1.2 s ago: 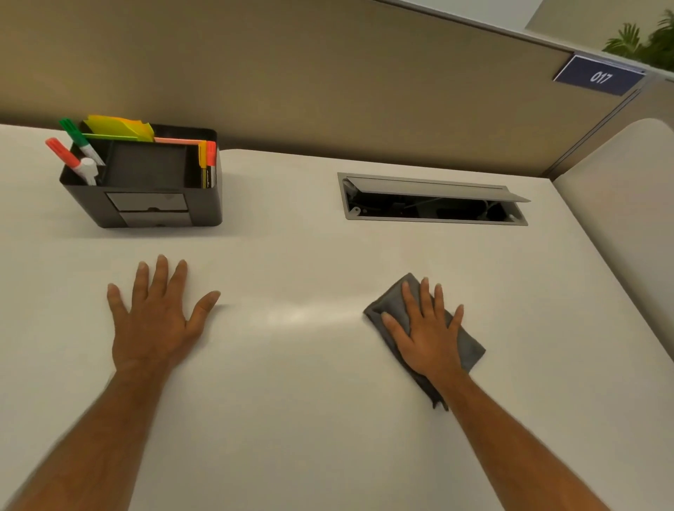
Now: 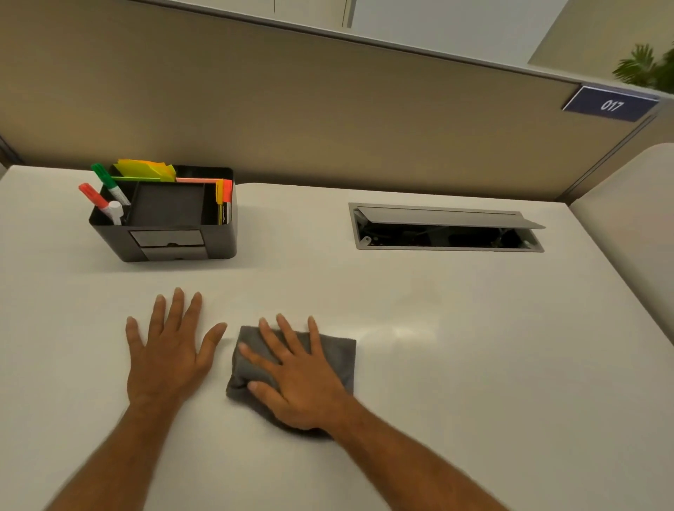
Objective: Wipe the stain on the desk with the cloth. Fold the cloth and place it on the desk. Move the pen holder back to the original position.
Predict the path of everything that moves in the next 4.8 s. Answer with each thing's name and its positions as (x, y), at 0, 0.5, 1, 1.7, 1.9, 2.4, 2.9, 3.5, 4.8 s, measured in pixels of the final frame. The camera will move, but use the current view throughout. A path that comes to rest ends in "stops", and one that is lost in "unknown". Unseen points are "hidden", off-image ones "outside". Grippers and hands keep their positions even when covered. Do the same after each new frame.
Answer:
gray and blue cloth: (295, 377) (329, 351) (369, 322) (428, 289) (433, 283) stops
black pen holder with markers: (168, 214) (168, 214) (168, 214) (168, 214) (168, 214) (168, 214) (168, 214) (168, 214) (251, 217)

